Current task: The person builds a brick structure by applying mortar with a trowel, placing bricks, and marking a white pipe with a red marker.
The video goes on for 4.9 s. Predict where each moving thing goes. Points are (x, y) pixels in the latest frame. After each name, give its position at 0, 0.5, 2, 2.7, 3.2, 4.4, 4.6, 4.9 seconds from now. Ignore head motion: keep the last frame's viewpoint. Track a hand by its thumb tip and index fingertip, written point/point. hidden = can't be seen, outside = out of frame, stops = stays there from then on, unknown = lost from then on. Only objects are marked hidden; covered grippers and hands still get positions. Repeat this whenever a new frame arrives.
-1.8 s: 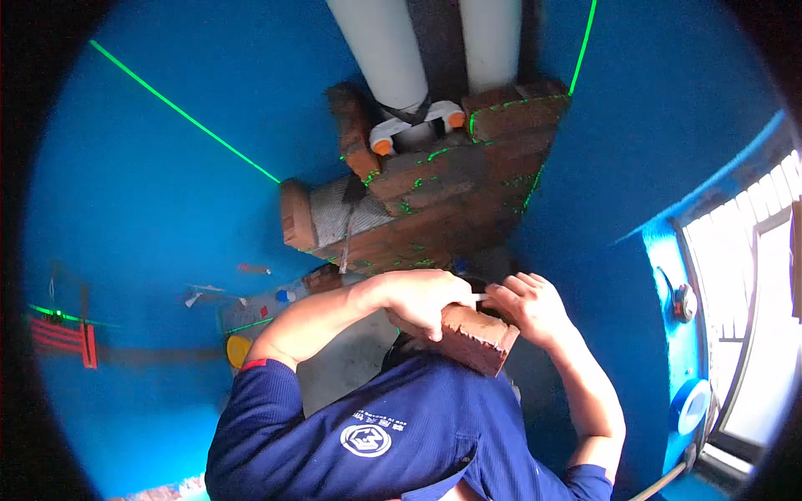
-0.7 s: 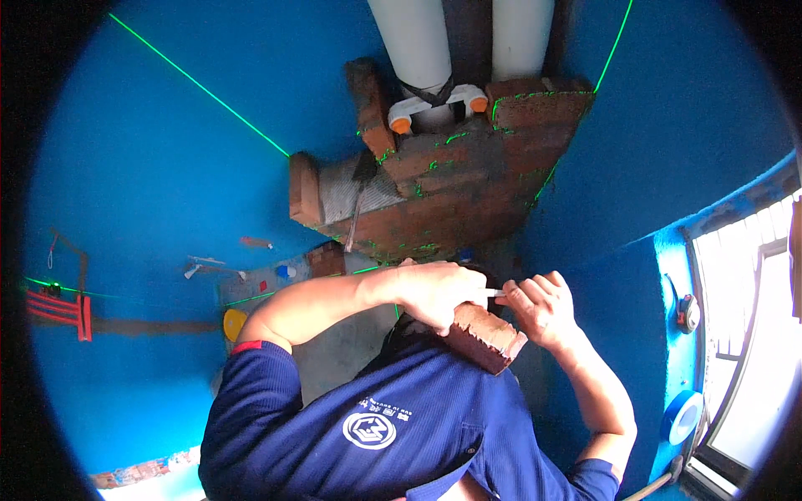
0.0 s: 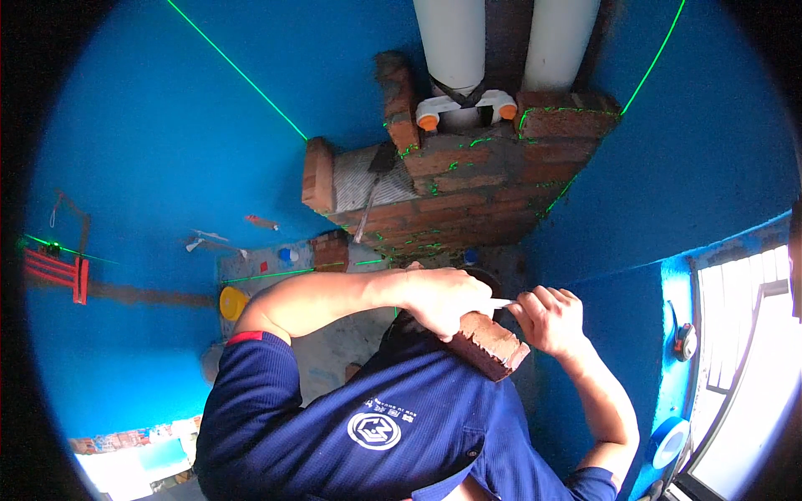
red clay brick: (476, 341) (467, 331) (524, 129) (502, 135) stops
white marker with red end: (514, 304) (574, 293) (568, 360) (558, 334) (594, 254) (552, 126) (554, 129) (565, 141)
white marker cap: (496, 303) (483, 292) hidden (487, 103) (480, 103) (489, 111) stops
left hand: (448, 337)/(481, 318) (438, 334)/(473, 311) (502, 139)/(493, 134) (473, 141)/(483, 123) (471, 141)/(474, 126) (476, 151)/(479, 132) stops
right hand: (512, 306)/(526, 307) (571, 296)/(568, 314) (565, 355)/(558, 368) (562, 332)/(545, 335) (587, 276)/(593, 255) (530, 126)/(532, 123) (533, 128)/(533, 126) (543, 141)/(542, 139)

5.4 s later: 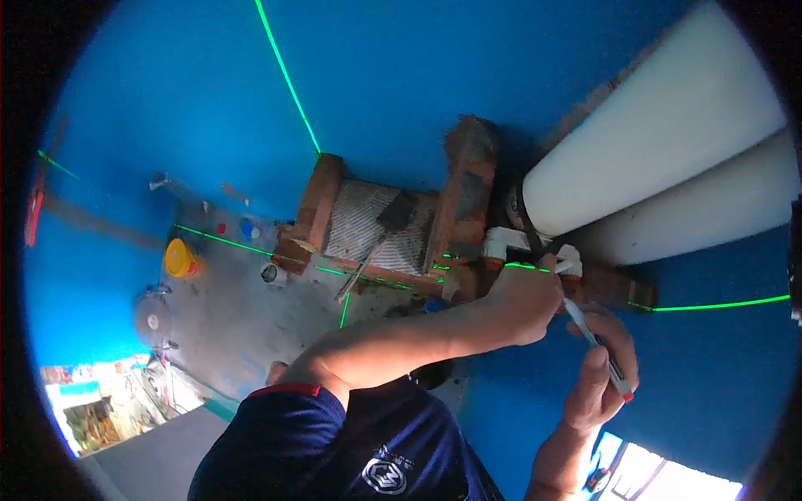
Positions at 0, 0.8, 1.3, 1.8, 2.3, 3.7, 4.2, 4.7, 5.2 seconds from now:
red clay brick: (482, 281) (484, 281) (487, 282) (490, 282) (497, 280) (506, 281) (506, 280) (490, 276) (514, 333)
white marker with red end: (597, 348) (530, 292) (525, 293) (522, 297) (529, 317) (549, 280) (543, 280) (655, 360) (566, 441)
left hand: (539, 314)/(542, 297) (573, 317)/(583, 295) (572, 322)/(582, 302) (576, 321)/(585, 302) (577, 318)/(587, 301) (590, 307)/(598, 297) (586, 312)/(591, 301) (547, 306)/(548, 299) (486, 337)/(518, 295)
right hand: (587, 344)/(590, 324) (521, 291)/(520, 277) (519, 291)/(515, 275) (513, 297)/(511, 282) (520, 312)/(518, 303) (543, 280)/(547, 271) (537, 277)/(540, 272) (668, 366)/(665, 355) (574, 450)/(572, 431)

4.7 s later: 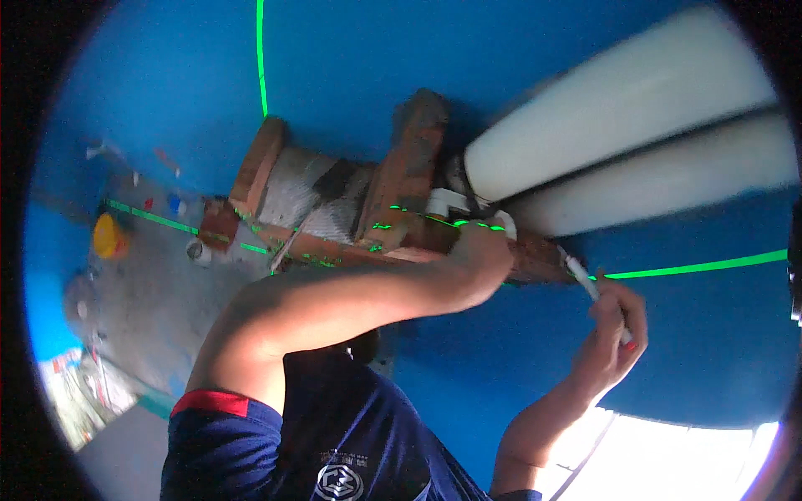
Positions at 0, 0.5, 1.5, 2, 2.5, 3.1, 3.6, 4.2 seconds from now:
red clay brick: (426, 238) (453, 287) (409, 361) (422, 359) (417, 357) (420, 360) (415, 367) (419, 377)
white marker with red end: (597, 297) (512, 401) (456, 402) (467, 396) (453, 392) (437, 421) (462, 409) (456, 408)
white marker cap: hidden hidden (405, 315) (420, 313) (414, 308) (410, 315) (407, 321) (412, 330)
left hand: (482, 266)/(482, 261) (428, 290)/(457, 250) (395, 371)/(408, 333) (407, 369)/(422, 331) (406, 367)/(415, 323) (413, 366)/(421, 330) (397, 384)/(409, 335) (405, 393)/(414, 345)
right hand: (610, 300)/(605, 293) (521, 408)/(515, 391) (440, 405)/(465, 390) (447, 399)/(481, 389) (432, 399)/(468, 388) (421, 425)/(446, 413) (462, 418)/(463, 394) (455, 417)/(456, 392)

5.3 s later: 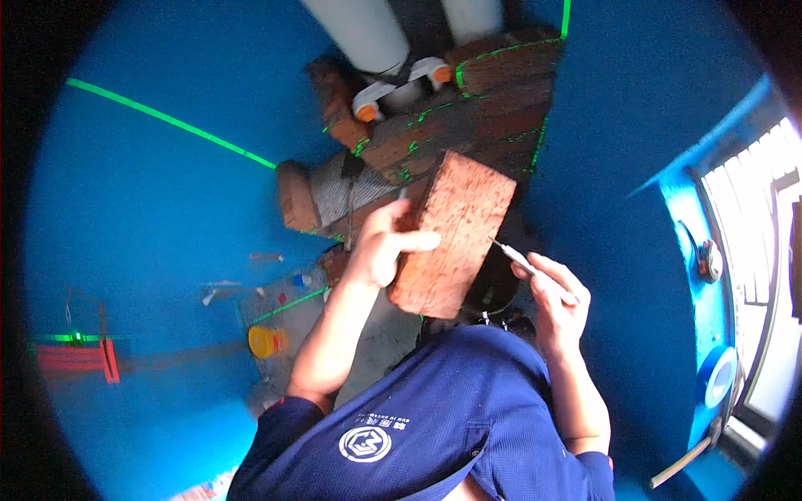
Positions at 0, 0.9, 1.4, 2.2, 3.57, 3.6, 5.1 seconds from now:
red clay brick: (451, 235) (475, 232) (474, 237) (468, 235) (463, 231) stops
white marker with red end: (535, 272) (500, 281) (499, 287) (481, 311) (538, 325) (539, 325) (486, 318)
left hand: (430, 239)/(431, 206) (484, 228)/(466, 196) (473, 226)/(463, 198) (471, 225)/(462, 195) (459, 219)/(458, 194) (459, 220)/(460, 194) (455, 225)/(459, 198)
right hand: (533, 279)/(528, 258) (490, 291)/(493, 268) (492, 296)/(490, 277) (474, 320)/(471, 299) (532, 329)/(532, 317) (536, 329)/(536, 317) (479, 325)/(479, 300)

